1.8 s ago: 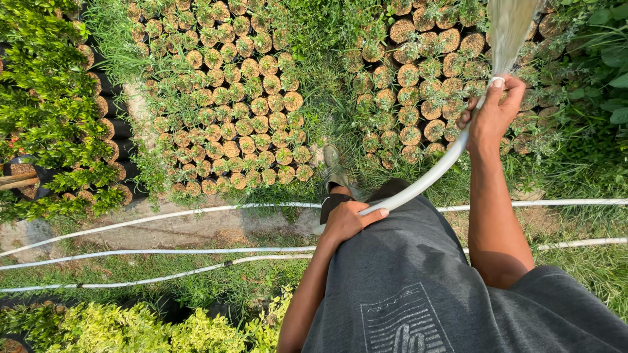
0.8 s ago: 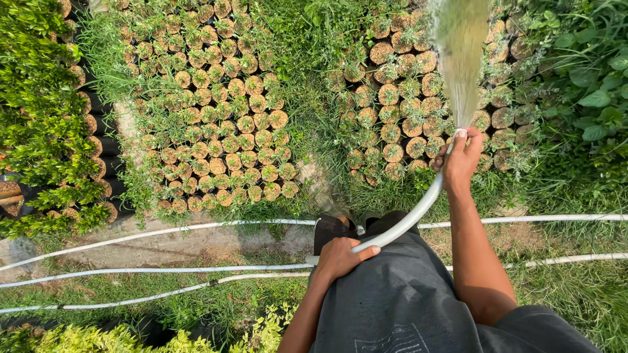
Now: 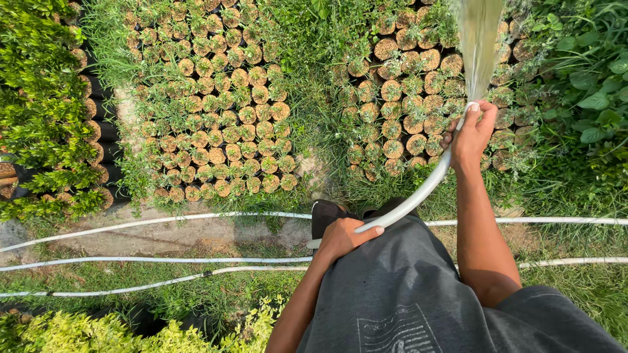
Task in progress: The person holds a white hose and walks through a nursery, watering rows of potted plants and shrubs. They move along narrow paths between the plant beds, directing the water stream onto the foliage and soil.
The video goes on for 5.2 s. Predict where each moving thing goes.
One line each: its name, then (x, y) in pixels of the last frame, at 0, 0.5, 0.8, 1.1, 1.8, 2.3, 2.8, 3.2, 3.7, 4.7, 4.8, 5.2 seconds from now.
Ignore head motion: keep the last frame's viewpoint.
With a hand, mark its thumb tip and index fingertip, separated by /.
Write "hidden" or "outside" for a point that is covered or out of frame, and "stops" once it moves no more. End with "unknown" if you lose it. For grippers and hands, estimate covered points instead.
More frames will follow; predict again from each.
white garden hose: (424, 191) (419, 190) (415, 188) (413, 186) (406, 181) (405, 184) (406, 186) (406, 185) (409, 185) (411, 188) (412, 187) (415, 193)
right hand: (476, 106)/(472, 108) (464, 101)/(460, 104) (459, 97)/(455, 101) (455, 95)/(451, 99) (445, 89)/(442, 93) (444, 94)/(441, 98) (442, 97)/(439, 101) (441, 95)/(437, 98) (449, 98)/(445, 101) (459, 102)/(455, 105) (460, 103)/(456, 106) (464, 110)/(460, 113)

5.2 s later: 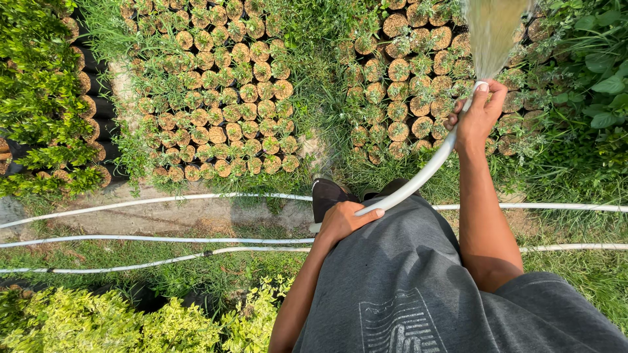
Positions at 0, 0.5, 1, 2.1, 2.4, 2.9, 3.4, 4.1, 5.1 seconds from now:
white garden hose: (428, 172) (431, 177) (429, 175) (440, 211) (446, 235) (457, 276) (470, 271) (567, 167) (527, 188)
left hand: (381, 216)/(366, 224) (381, 220)/(364, 229) (382, 222)/(366, 227) (383, 245)/(361, 256) (388, 266)/(364, 274) (403, 308)/(377, 310) (425, 318)/(402, 324) (543, 233)/(508, 254) (538, 232)/(519, 258)
right hand: (485, 85)/(480, 88) (486, 94)/(482, 97) (478, 93)/(474, 96) (499, 137)/(496, 140) (507, 162)/(505, 163) (511, 198)/(510, 198) (509, 181)/(506, 184) (580, 78)/(577, 83) (496, 122)/(498, 122)

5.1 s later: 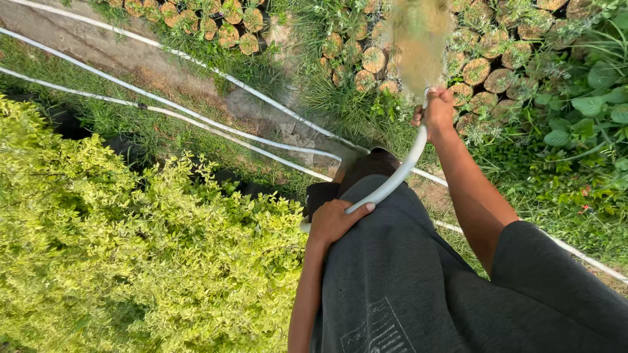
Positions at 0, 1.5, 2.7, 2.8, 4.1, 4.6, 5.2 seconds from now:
white garden hose: (405, 169) (478, 273) (571, 291) (568, 290) outside outside outside
left hand: (372, 209)/(353, 223) (441, 320)/(418, 314) (535, 342)/(500, 328) (530, 341)/(496, 327) (625, 316)/(568, 306) (624, 308)/(570, 298) (586, 306)/(537, 295)
right hand: (432, 90)/(434, 92) (521, 189)/(519, 188) (620, 201)/(616, 197) (605, 204)/(603, 200) outside outside outside

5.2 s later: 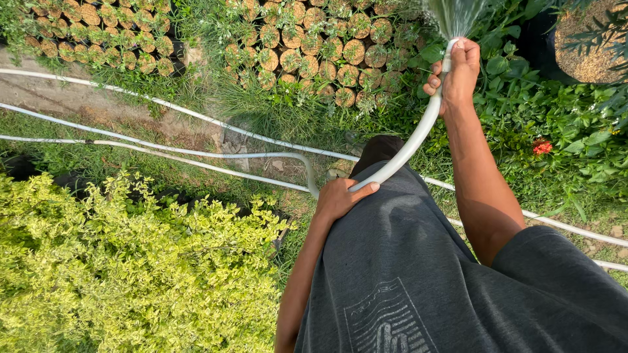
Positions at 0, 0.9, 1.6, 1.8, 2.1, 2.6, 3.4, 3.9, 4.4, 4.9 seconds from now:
white garden hose: (420, 134) (403, 157) (411, 157) (408, 161) (408, 160) (418, 146) (443, 104) (453, 84) (459, 75) (458, 82)
left hand: (377, 191)/(358, 201) (363, 210)/(348, 220) (361, 206)/(346, 215) (361, 206)/(342, 217) (363, 203)/(342, 215) (372, 193)/(350, 209) (392, 161)/(362, 180) (401, 146)/(375, 168) (408, 139)/(383, 163) (410, 146)/(388, 167)
right hand: (460, 43)/(455, 45) (439, 69)/(435, 70) (457, 84)/(454, 87) (449, 91)/(448, 94) (448, 93)/(449, 96) (468, 71)/(466, 73) (510, 10)/(505, 16) outside outside outside

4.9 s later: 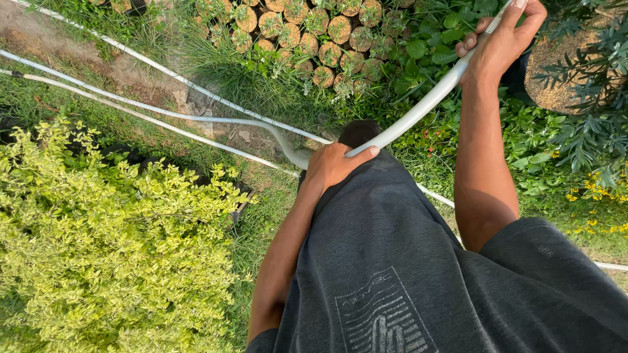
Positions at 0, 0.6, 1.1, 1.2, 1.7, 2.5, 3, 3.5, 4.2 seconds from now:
white garden hose: (432, 99) (416, 124) (409, 153) (411, 159) (416, 174) (421, 167) (410, 179) (400, 191) (391, 218)
left hand: (375, 156)/(352, 169) (370, 170)/(342, 187) (367, 195)/(343, 210) (368, 200)/(343, 213) (371, 215)/(348, 222) (372, 211)/(344, 219) (362, 218)/(336, 225) (358, 229)/(332, 238) (355, 254)/(332, 261)
right hand: (524, 3)/(516, 6) (491, 40)/(485, 41) (474, 80)/(469, 82) (478, 88)/(474, 89) (493, 104)/(486, 105) (503, 93)/(497, 93) (480, 111)/(476, 112) (464, 127)/(460, 127) (445, 159)/(442, 158)

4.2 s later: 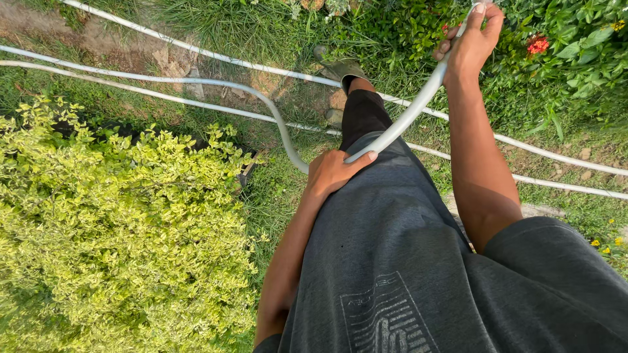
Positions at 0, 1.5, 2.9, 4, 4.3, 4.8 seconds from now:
white garden hose: (415, 109) (398, 147) (384, 161) (382, 168) (384, 162) (381, 162)
left hand: (373, 160)/(346, 180) (363, 196)/(340, 209) (359, 194)/(336, 213) (356, 204)/(337, 221) stops
right hand: (481, 9)/(477, 12) (463, 52)/(459, 56) (419, 85)/(418, 89) (411, 97)/(410, 101) (419, 85)/(418, 89) (407, 83)/(404, 85)

